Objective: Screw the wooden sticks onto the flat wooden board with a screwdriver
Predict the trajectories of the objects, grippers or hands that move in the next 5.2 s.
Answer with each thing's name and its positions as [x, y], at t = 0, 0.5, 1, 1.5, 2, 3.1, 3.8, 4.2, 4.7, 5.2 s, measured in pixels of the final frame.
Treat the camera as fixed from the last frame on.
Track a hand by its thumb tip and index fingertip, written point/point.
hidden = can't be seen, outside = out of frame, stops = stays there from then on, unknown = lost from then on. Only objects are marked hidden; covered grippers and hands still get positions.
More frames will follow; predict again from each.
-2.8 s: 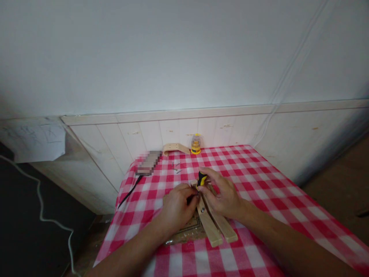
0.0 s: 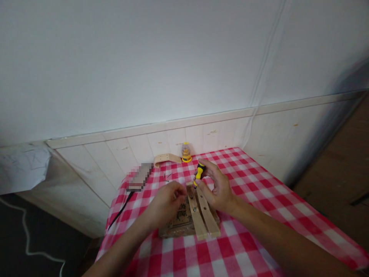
yellow and black screwdriver: [199, 174] [199, 171] [198, 174] [208, 177] [197, 188] [193, 192] [190, 193] [192, 192] stops
left hand: [180, 199]/[185, 196] [187, 190]/[190, 188] [187, 190]/[190, 188] [188, 189]/[190, 191] [187, 190]/[191, 189] stops
right hand: [198, 179]/[198, 160] [197, 176]/[198, 156] [197, 180]/[195, 160] [208, 183]/[213, 164] [197, 196]/[198, 174] [195, 198]/[191, 179] [192, 199]/[189, 180] [190, 200]/[189, 179] [194, 196]/[192, 178] [192, 197]/[191, 179]

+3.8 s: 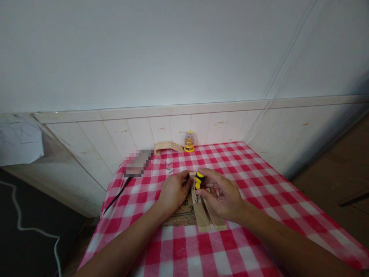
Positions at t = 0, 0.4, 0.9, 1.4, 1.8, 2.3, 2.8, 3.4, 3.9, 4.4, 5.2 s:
yellow and black screwdriver: [198, 182] [199, 181] [200, 180] [199, 179] [200, 179] [200, 179] [201, 168] [200, 168] [203, 177] [202, 180] [202, 182]
right hand: [198, 189]/[199, 168] [196, 190]/[198, 167] [201, 186]/[200, 167] [198, 186]/[200, 168] [201, 187]/[199, 166] [199, 185]/[199, 164] [200, 174]/[202, 154] [198, 174]/[200, 156] [201, 181]/[205, 161] [201, 187]/[203, 170] [202, 186]/[204, 171]

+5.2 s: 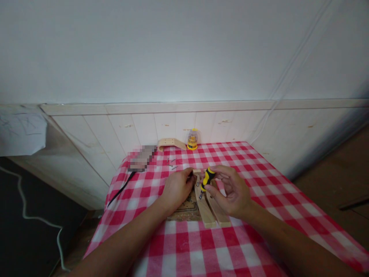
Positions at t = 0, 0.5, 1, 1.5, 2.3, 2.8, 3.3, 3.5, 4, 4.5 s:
yellow and black screwdriver: [207, 179] [207, 180] [208, 178] [208, 177] [206, 170] [207, 169] [210, 176] [210, 176] [210, 174] [208, 180]
right hand: [207, 184]/[210, 168] [207, 186]/[208, 167] [205, 183]/[207, 165] [206, 182]/[207, 163] [208, 174]/[207, 156] [206, 172]/[207, 156] [209, 181]/[212, 160] [209, 181]/[209, 161] [210, 181]/[210, 160] [209, 186]/[207, 167]

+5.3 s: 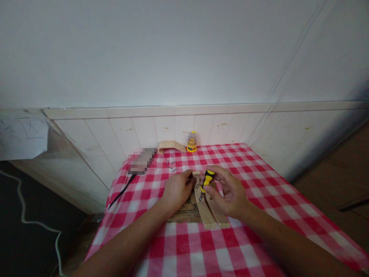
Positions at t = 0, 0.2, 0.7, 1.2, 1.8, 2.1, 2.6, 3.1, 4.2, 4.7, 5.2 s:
yellow and black screwdriver: [208, 180] [207, 180] [211, 168] [207, 169] [206, 168] [208, 170] [209, 176] [209, 179] [210, 170] [208, 169] [206, 171]
right hand: [205, 186]/[206, 167] [206, 186]/[206, 167] [209, 172]/[214, 155] [207, 174]/[209, 156] [205, 174]/[208, 158] [207, 175]/[212, 158] [208, 181]/[211, 162] [208, 185]/[209, 166] [208, 175]/[214, 159] [208, 175]/[212, 158] [207, 177]/[207, 160]

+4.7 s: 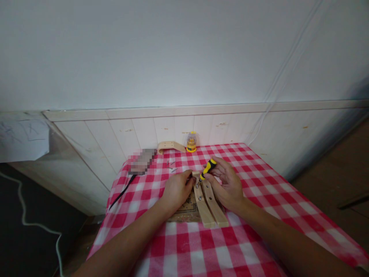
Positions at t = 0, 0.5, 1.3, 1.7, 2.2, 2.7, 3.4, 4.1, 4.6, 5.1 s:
yellow and black screwdriver: [208, 168] [206, 171] [211, 173] [208, 176] [210, 177] [208, 179] stops
right hand: [207, 174]/[211, 158] [207, 177]/[206, 160] [209, 178]/[214, 159] [208, 182]/[210, 163] [209, 182]/[210, 164] [205, 184]/[209, 166] [206, 186]/[206, 167] stops

